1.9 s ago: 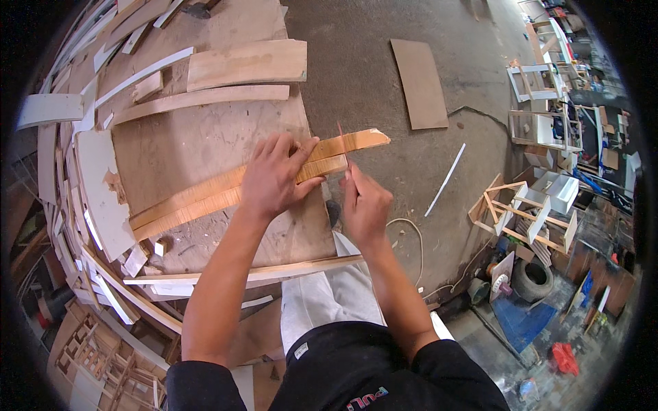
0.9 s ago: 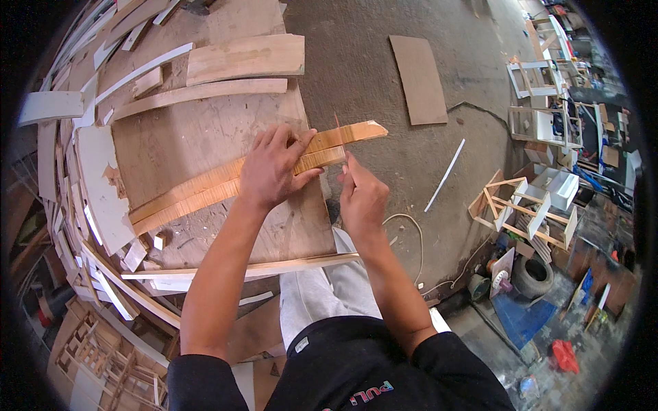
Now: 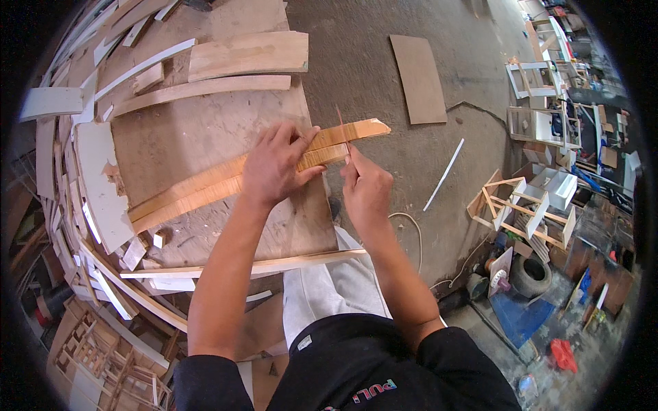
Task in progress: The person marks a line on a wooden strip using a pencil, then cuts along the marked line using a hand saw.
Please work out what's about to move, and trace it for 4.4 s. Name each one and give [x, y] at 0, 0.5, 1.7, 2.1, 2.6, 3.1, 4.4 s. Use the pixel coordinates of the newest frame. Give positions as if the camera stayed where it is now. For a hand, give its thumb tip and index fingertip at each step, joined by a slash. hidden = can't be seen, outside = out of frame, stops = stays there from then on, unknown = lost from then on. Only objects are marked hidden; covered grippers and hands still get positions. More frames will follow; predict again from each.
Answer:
thin red hacksaw blade: [347, 145] [350, 154] [352, 166] [357, 153] [352, 157] [360, 161] [348, 152]
right hand: [353, 163]/[350, 146] [354, 172]/[351, 156] [355, 181]/[353, 170] [361, 168]/[359, 168] [354, 167]/[353, 160] [365, 177]/[363, 161] [352, 174]/[352, 158]

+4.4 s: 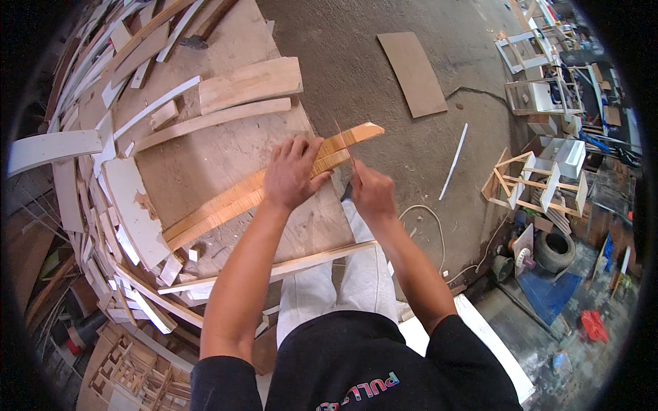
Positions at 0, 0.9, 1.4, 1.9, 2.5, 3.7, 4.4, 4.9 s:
thin red hacksaw blade: [350, 154] [349, 154] [352, 157] [347, 156] [364, 182] [349, 151] [354, 153] [354, 150]
left hand: [329, 174]/[319, 139] [328, 175]/[320, 140] [328, 176]/[321, 140] [326, 178]/[320, 140] [330, 177]/[323, 143] [335, 177]/[307, 154] [340, 169]/[321, 136] [333, 164]/[315, 133]
right hand: [356, 173]/[354, 159] [357, 174]/[353, 163] [361, 178]/[357, 168] [358, 178]/[354, 165] [370, 199]/[367, 188] [352, 159]/[348, 167] [358, 162]/[354, 166] [359, 160]/[357, 165]

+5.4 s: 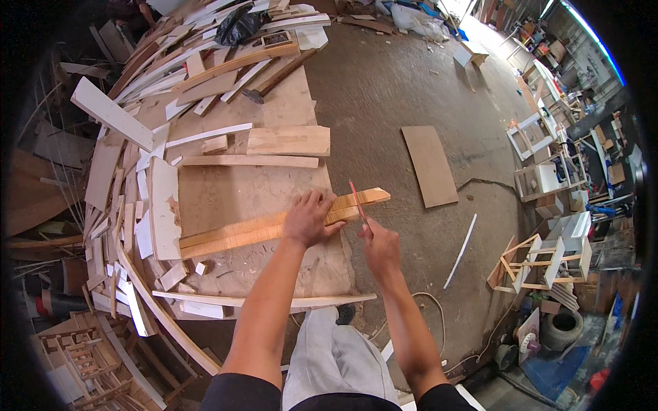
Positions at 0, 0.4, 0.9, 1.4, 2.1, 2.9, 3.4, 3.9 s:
thin red hacksaw blade: [362, 212] [361, 222] [362, 221] [360, 209] [362, 226] [360, 212] [364, 228] [363, 215]
right hand: [366, 226]/[364, 221] [362, 228]/[363, 232] [363, 229]/[364, 232] [364, 225]/[364, 229] [362, 230]/[362, 235] [364, 230]/[363, 231] [366, 234]/[365, 239] [365, 227]/[364, 230]

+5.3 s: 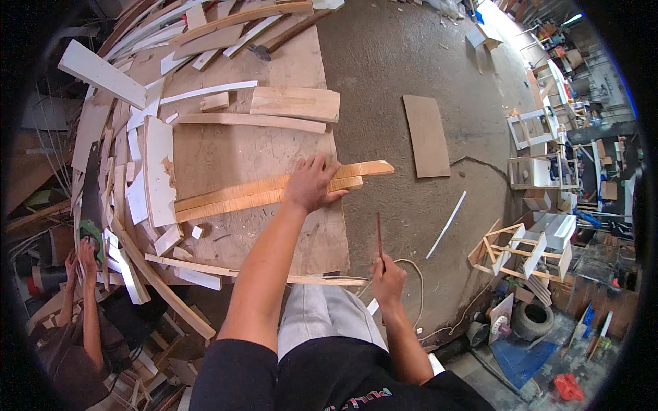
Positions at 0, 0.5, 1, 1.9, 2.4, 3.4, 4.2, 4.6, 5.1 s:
long wooden strip with angled tip: [286, 181] [285, 181] [311, 161] [430, 57] [400, 73] [372, 38] [407, 63] [372, 94] [363, 76]
thin red hacksaw blade: [380, 250] [410, 180] [423, 137] [495, 20] [421, 15] [362, 0] [326, 14] [315, 26] [339, 1]
left hand: [346, 193]/[337, 165] [345, 183]/[335, 165] [337, 165]/[334, 137] [456, 71]/[424, 22] [417, 54]/[388, 54] [360, 14]/[344, 27] [383, 40]/[372, 56] [363, 51]/[341, 73] [367, 40]/[354, 74]
right hand: [379, 257]/[377, 255] [397, 176]/[399, 172] [406, 131]/[401, 125] [485, 14]/[468, 14] [415, 13]/[404, 18] outside/[340, 1] [324, 14]/[316, 25] [300, 27]/[295, 37] outside/[317, 4]

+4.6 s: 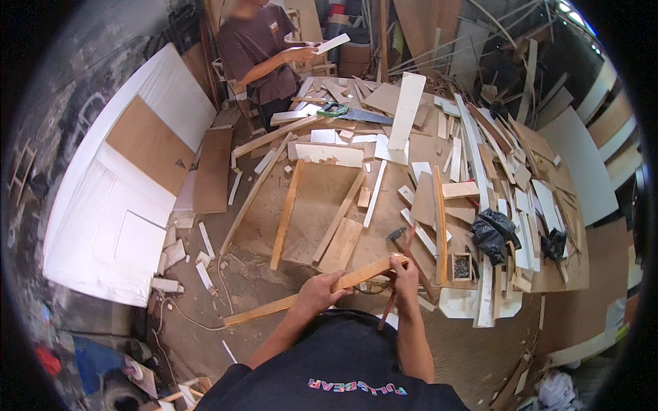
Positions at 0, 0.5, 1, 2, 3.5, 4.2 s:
long wooden strip with angled tip: [321, 291] [343, 295] [378, 326] [520, 340] [580, 279] [581, 273]
thin red hacksaw blade: [400, 272] [431, 301] [464, 335] [545, 359] [591, 295] [588, 283]
left hand: [353, 292]/[343, 275] [369, 304]/[351, 294] [412, 339]/[388, 328] [531, 347]/[516, 340] [584, 282]/[586, 278] [581, 267]/[582, 258]
right hand: [394, 258]/[394, 257] [430, 286]/[432, 283] [462, 328]/[466, 322] [548, 351]/[551, 347] [592, 287]/[592, 286] [588, 279]/[585, 278]

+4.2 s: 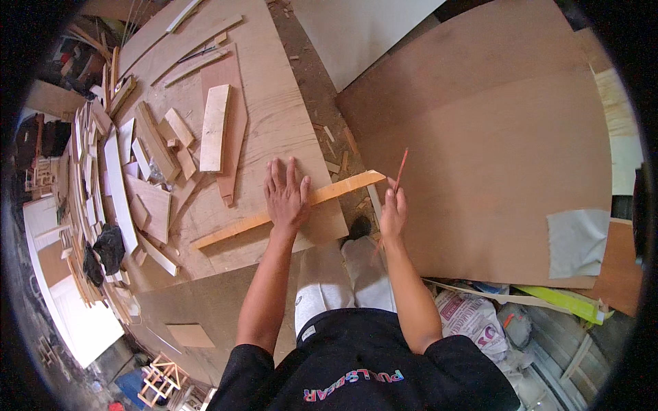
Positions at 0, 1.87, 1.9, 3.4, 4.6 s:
thin red hacksaw blade: [392, 199] [365, 211] [362, 203] [366, 210] [360, 220]
left hand: [306, 181]/[292, 160] [314, 180]/[291, 160] [314, 180]/[291, 160] [330, 182]/[313, 153] [335, 184]/[320, 153]
right hand: [386, 191]/[385, 183] [356, 200]/[362, 209] [356, 198]/[361, 207] [366, 202]/[367, 210] [356, 205]/[357, 223]

